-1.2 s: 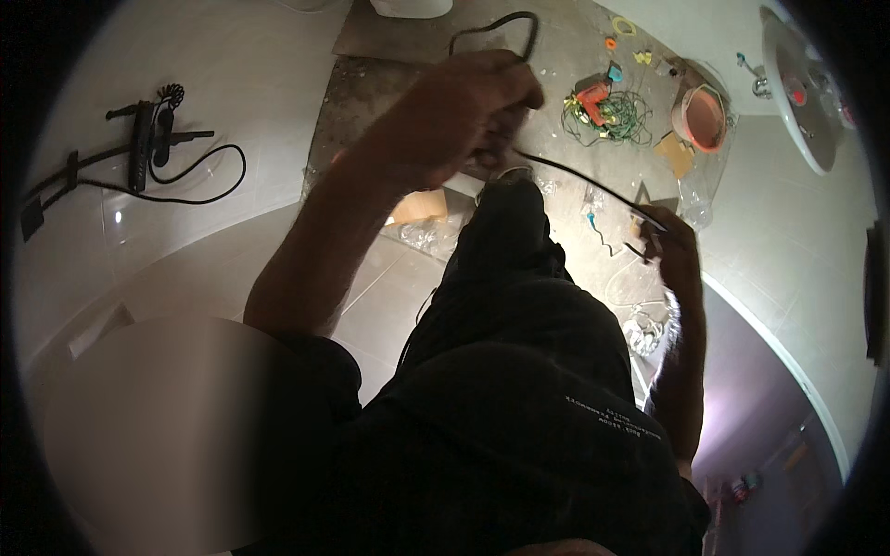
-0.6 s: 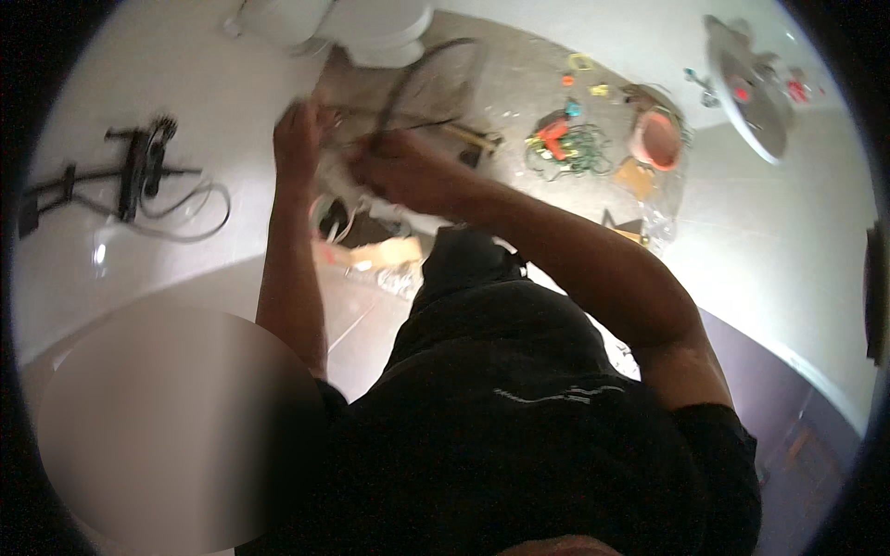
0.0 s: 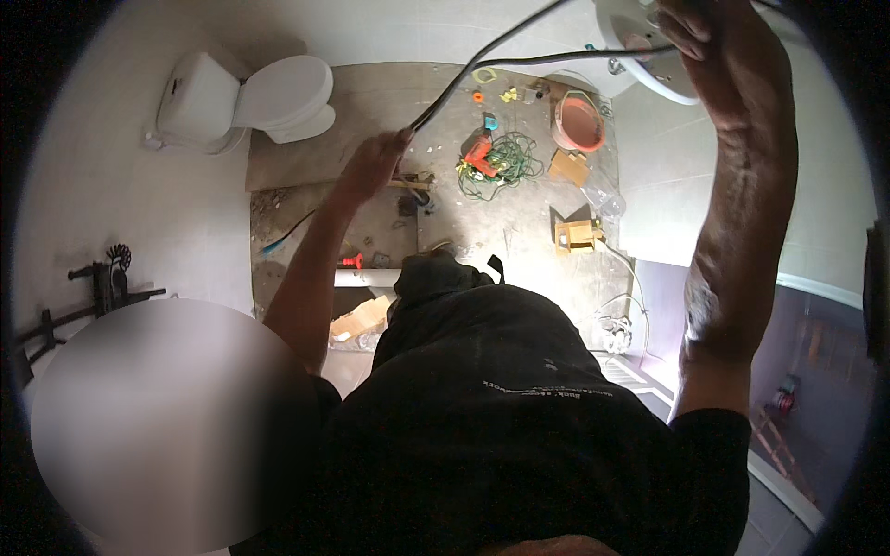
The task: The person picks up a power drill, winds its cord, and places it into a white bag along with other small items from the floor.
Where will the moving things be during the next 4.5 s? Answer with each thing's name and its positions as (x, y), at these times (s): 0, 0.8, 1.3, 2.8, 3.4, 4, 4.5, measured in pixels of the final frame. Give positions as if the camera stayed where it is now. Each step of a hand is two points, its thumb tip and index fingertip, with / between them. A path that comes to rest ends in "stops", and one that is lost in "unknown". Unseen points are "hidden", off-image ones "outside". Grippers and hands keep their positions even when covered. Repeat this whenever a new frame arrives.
black cable with blue plug: (480, 63) (602, 215) (585, 200) (506, 213) (502, 222) stops
small teal tape measure: (491, 122) (491, 122) (491, 122) (491, 122) (509, 114) (553, 280) (543, 320)
left hand: (406, 134)/(396, 158) (546, 154)/(529, 145) (441, 212)/(444, 208) (449, 255)/(436, 240) (450, 239)/(432, 229) (440, 237)/(429, 230) (409, 148)/(405, 146)

